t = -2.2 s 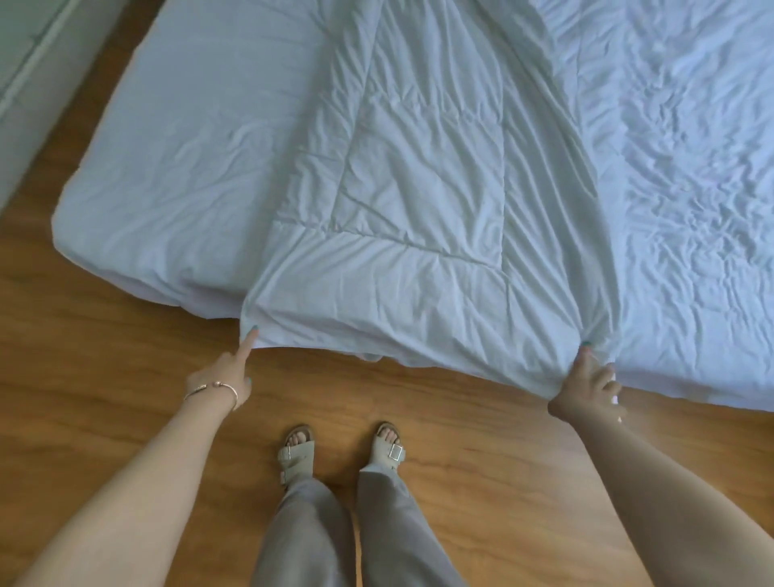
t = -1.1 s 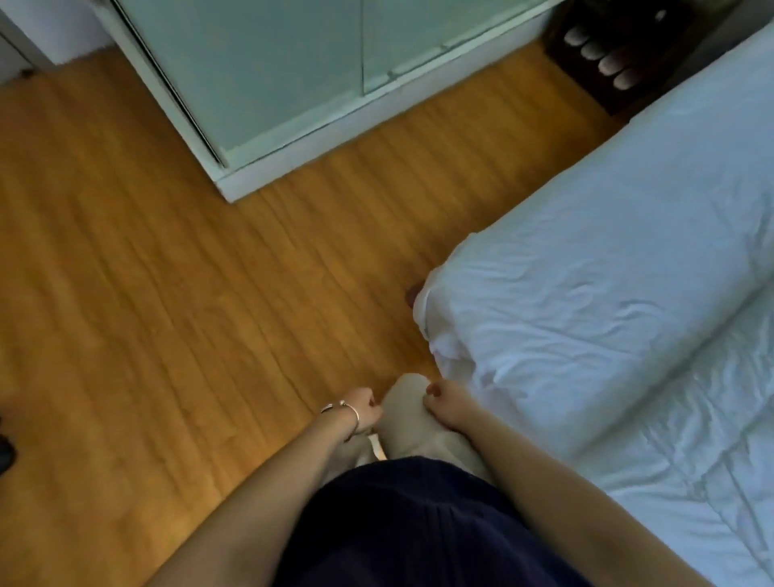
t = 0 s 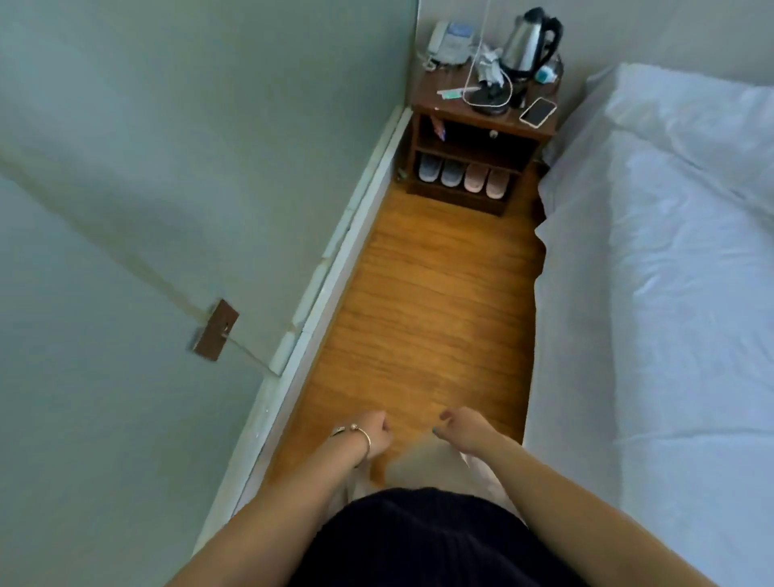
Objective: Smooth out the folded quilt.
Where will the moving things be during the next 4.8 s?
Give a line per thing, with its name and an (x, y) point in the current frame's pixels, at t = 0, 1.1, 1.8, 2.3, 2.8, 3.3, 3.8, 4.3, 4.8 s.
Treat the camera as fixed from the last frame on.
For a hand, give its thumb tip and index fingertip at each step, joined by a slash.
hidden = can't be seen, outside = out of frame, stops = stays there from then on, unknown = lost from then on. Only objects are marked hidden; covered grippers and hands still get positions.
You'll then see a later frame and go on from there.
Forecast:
white quilt: (708, 133) (708, 133) outside outside outside outside outside outside outside
left hand: (390, 434)/(386, 438) (616, 143)/(607, 151) (684, 145)/(707, 145) outside outside outside outside outside outside
right hand: (432, 428)/(443, 419) (624, 170)/(630, 186) (701, 144)/(733, 148) outside outside outside outside outside outside

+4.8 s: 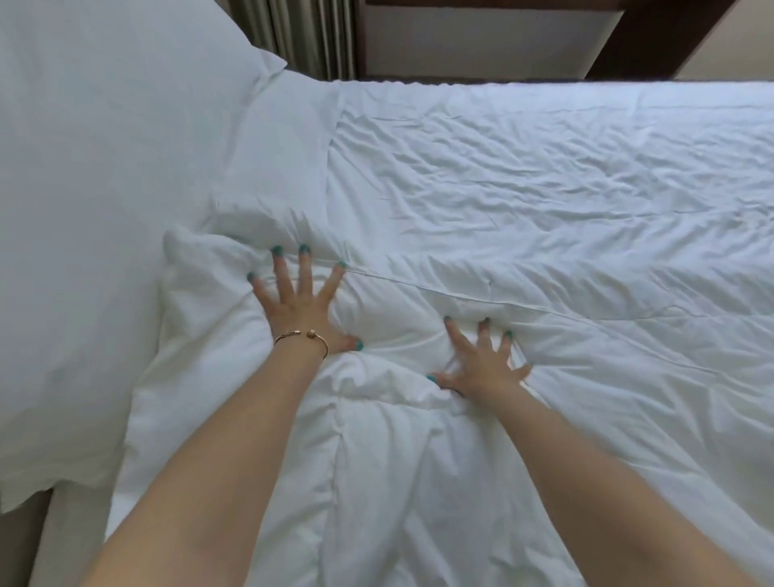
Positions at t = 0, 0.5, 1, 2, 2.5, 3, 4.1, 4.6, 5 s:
white quilt: (417, 424) (449, 414) (619, 440) (765, 421) (723, 389) (644, 411) (544, 445) (492, 436) (414, 409)
left hand: (367, 336)/(340, 255) (380, 336)/(359, 266) (556, 377)/(531, 339) (723, 341)/(706, 314) (687, 327)/(656, 287) (675, 302)/(653, 284) (512, 351)/(475, 311) (309, 298)/(299, 228) (260, 274)/(270, 240)
right hand: (425, 374)/(450, 316) (427, 367)/(447, 314) (587, 362)/(567, 331) (770, 313)/(769, 291) (697, 322)/(691, 290) (691, 318)/(688, 287) (544, 355)/(543, 319) (435, 316)/(428, 270) (419, 306)/(435, 278)

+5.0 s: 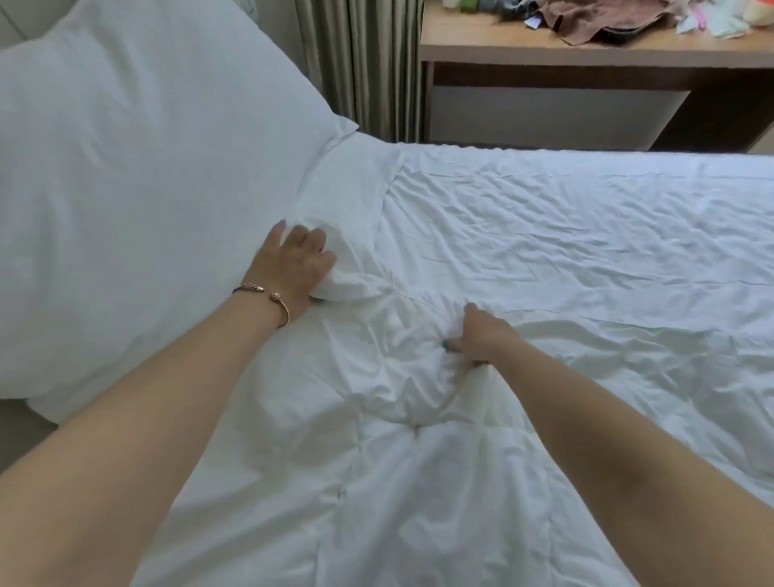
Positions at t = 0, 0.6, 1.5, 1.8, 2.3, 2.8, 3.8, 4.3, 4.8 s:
white quilt: (429, 442) (468, 426) (415, 412) (424, 422) (436, 408) (443, 407) outside outside outside
left hand: (304, 290)/(318, 262) (349, 297)/(344, 215) (232, 249)/(227, 183) (345, 298)/(370, 275) (411, 353)/(401, 314) (416, 348)/(404, 313) outside/(741, 487) outside outside
right hand: (447, 342)/(467, 318) (457, 367)/(469, 332) (446, 358)/(461, 276) (465, 368)/(489, 340) (456, 360)/(481, 319) (461, 357)/(483, 324) outside outside outside

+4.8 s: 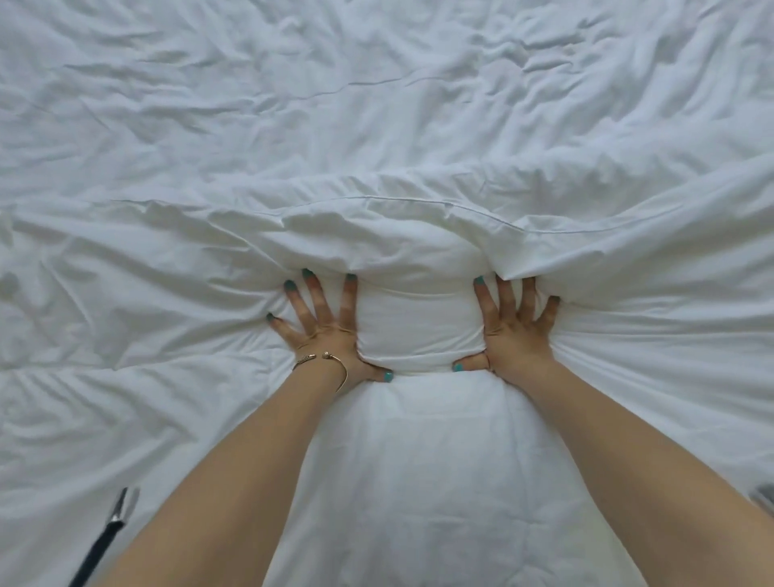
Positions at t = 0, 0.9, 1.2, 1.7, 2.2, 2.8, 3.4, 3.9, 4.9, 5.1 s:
white quilt: (411, 393) (443, 387) (459, 397) (610, 419) (678, 396) (650, 362) (646, 311) (627, 394) outside outside
left hand: (397, 378)/(342, 268) (402, 371)/(338, 270) (394, 371)/(341, 269) (516, 271)/(514, 228) (586, 176)/(570, 138) (660, 249)/(616, 185) (622, 249)/(594, 195) (637, 246)/(607, 190) outside outside
right hand: (449, 370)/(474, 278) (448, 367)/(478, 277) (443, 362)/(479, 277) (650, 257)/(664, 177) outside (682, 231)/(696, 176) (664, 229)/(680, 184) (710, 237)/(734, 189) outside outside

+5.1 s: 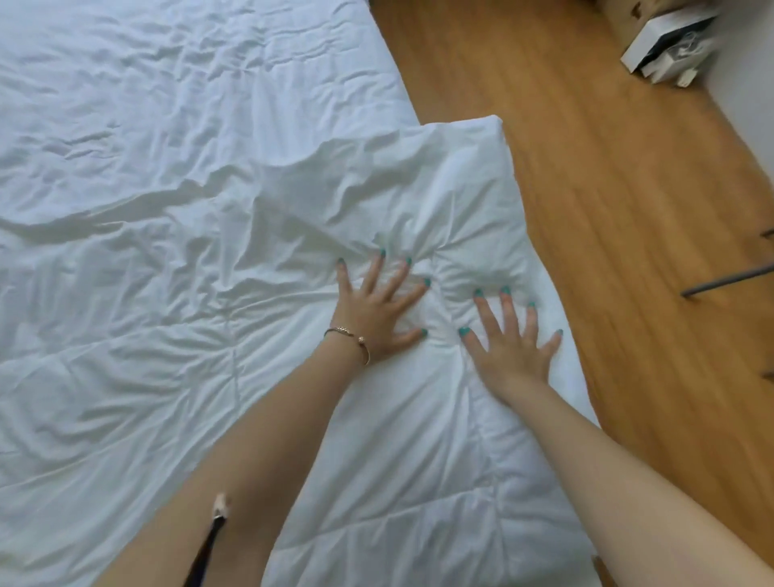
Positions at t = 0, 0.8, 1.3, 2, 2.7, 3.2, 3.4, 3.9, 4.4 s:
white quilt: (278, 369) (353, 299) (358, 313) (349, 323) (304, 371) outside outside outside outside
left hand: (423, 327)/(424, 283) (365, 198)/(327, 168) (361, 199)/(326, 169) (482, 352)/(465, 295) (441, 371)/(451, 314) (217, 371)/(235, 284) outside outside outside
right hand: (470, 329)/(484, 294) (409, 175)/(420, 146) (434, 189)/(450, 165) (494, 322)/(525, 286) (531, 333)/(608, 229) (294, 406)/(332, 187) outside outside (31, 509)/(38, 417)

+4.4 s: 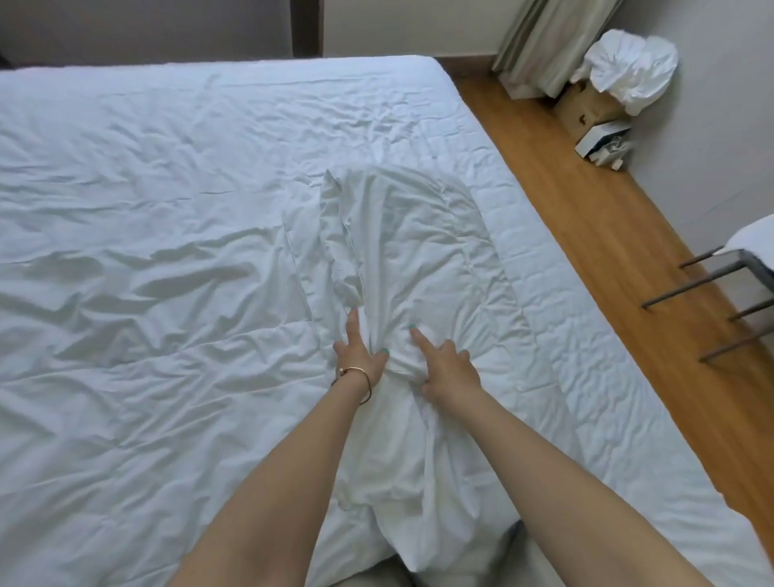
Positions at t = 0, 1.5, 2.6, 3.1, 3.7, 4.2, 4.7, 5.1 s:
white quilt: (290, 387) (265, 377) (353, 348) (372, 305) (373, 323) (287, 369) (227, 398) (235, 395)
left hand: (384, 348)/(352, 311) (305, 343)/(301, 348) (388, 246)/(356, 216) (373, 264)/(348, 234) (372, 257)/(348, 230) (394, 323)/(374, 290) (217, 456)/(210, 415) (226, 442)/(217, 404)
right hand: (425, 384)/(415, 331) (370, 428)/(367, 388) (411, 265)/(437, 239) (382, 279)/(413, 231) (385, 272)/(413, 241) (399, 277)/(419, 250) (253, 449)/(286, 406) (260, 440)/(290, 404)

